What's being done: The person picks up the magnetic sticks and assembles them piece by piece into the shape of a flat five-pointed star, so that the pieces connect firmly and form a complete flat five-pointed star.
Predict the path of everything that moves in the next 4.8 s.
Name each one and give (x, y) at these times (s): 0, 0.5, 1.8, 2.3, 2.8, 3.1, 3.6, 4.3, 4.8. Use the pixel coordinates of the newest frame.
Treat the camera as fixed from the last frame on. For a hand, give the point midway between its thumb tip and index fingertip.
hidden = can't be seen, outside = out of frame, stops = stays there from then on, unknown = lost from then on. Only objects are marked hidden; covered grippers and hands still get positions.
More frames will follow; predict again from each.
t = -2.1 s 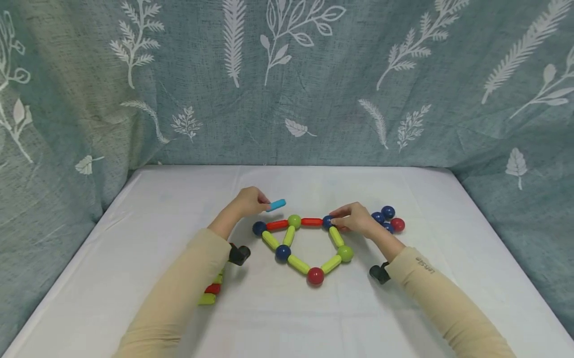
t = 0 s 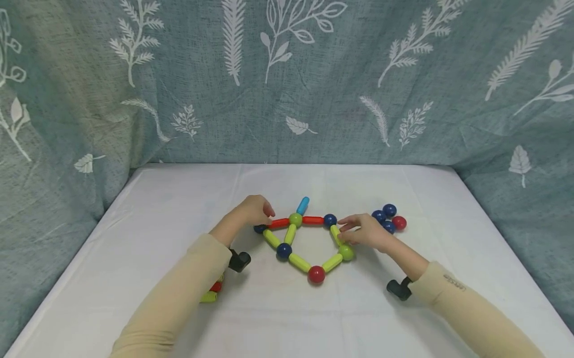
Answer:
red magnetic stick: (219, 244) (219, 244) (219, 244) (220, 243) (219, 241) (237, 215) (279, 205) (287, 207) (286, 208)
left hand: (263, 218) (254, 223) (261, 267) (206, 241) (206, 238) (224, 214) (265, 203) (271, 203) (271, 202)
right hand: (326, 228) (333, 244) (323, 211) (323, 211) unknown

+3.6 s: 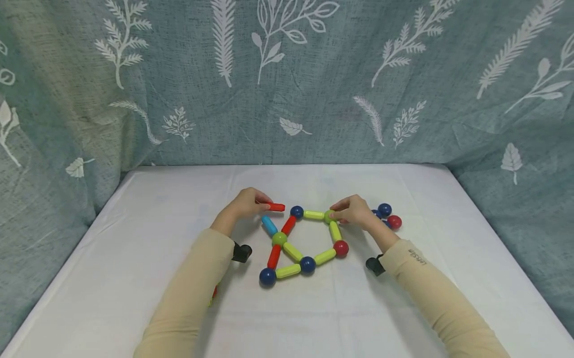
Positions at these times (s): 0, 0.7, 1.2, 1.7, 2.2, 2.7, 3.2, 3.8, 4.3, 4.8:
light blue magnetic stick: (269, 225) (269, 225) (269, 225) (269, 225) (272, 222) (289, 212) (299, 211) stops
red magnetic stick: (274, 207) (283, 209) (281, 210) (281, 209) (283, 207) (307, 205) (319, 210) stops
left hand: (260, 205) (266, 205) (266, 204) (267, 257) (265, 272) (250, 249) (251, 238) stops
right hand: (319, 212) (318, 211) (319, 211) (317, 210) (319, 212) (331, 237) (333, 250) (343, 229) (368, 192) (370, 204)

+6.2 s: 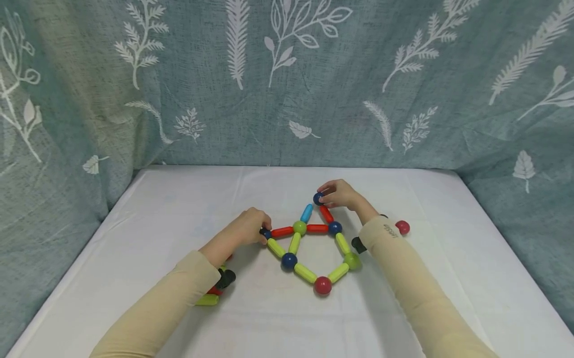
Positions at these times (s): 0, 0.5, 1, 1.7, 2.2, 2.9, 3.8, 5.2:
light blue magnetic stick: (307, 214) (307, 214) (307, 214) (307, 214) (307, 214) (307, 214) (277, 229) (276, 238)
red magnetic stick: (326, 214) (326, 214) (326, 214) (326, 214) (326, 214) (326, 214) (288, 217) (285, 223)
dark blue magnetic ball: (319, 198) (316, 200) (317, 201) (318, 204) (317, 205) (317, 205) (270, 216) (264, 223)
left hand: (258, 235) (258, 235) (258, 235) (258, 235) (258, 236) (258, 237) (266, 279) unknown
right hand: (308, 196) (304, 198) (302, 201) (304, 205) (308, 203) (338, 259) (327, 219) (323, 219)

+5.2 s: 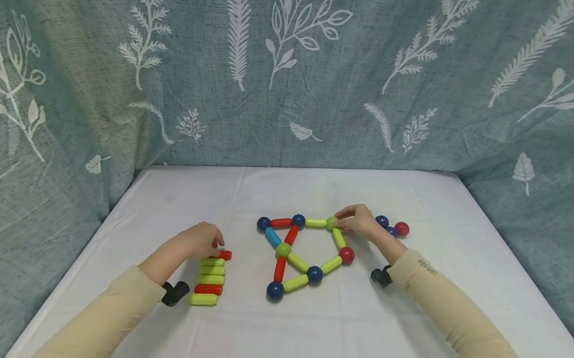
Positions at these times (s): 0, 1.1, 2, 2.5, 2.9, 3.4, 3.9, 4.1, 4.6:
red magnetic stick: hidden (254, 208) (308, 207) stops
right hand: (322, 219) (324, 220) (324, 220) (324, 220) (324, 220) (324, 220) (325, 220) (328, 226) (334, 249)

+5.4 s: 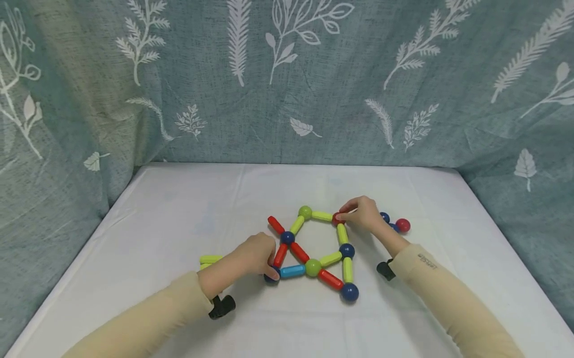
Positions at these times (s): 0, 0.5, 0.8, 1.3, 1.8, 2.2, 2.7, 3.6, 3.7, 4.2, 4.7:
lime green magnetic stick: (212, 260) (212, 260) (212, 259) (212, 259) (221, 238) (265, 212) (285, 215) (285, 215) (285, 215) (285, 215) (292, 213)
left hand: (263, 269) (265, 277) (231, 251) (198, 256) (208, 236) (249, 210) (268, 211) (272, 218) (275, 234) (274, 280) (268, 276)

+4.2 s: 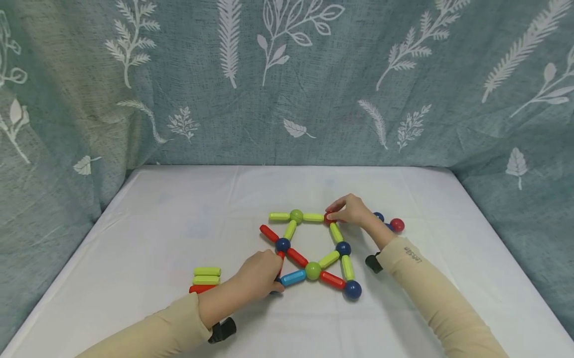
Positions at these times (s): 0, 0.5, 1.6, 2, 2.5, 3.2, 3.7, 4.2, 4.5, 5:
light blue magnetic stick: (293, 277) (289, 275) (271, 242) stops
red magnetic stick: (281, 260) (278, 259) (281, 228) stops
dark blue magnetic ball: (274, 284) (269, 277) (265, 227) stops
red magnetic stick: (269, 234) (274, 228) (307, 212) stops
lime green magnetic stick: (279, 217) (287, 214) (327, 216) stops
red magnetic ball: (397, 225) (397, 225) (397, 225) (397, 225) (397, 225) (397, 213) (352, 190) (318, 196) (313, 198) (317, 203)
left hand: (268, 282) (263, 278) (256, 228) (256, 228) (256, 231) (257, 234) (260, 232) stops
right hand: (316, 213) (324, 219) (331, 262) (344, 239) (381, 213) (382, 209) (340, 187) (307, 194) (302, 197) (305, 200)

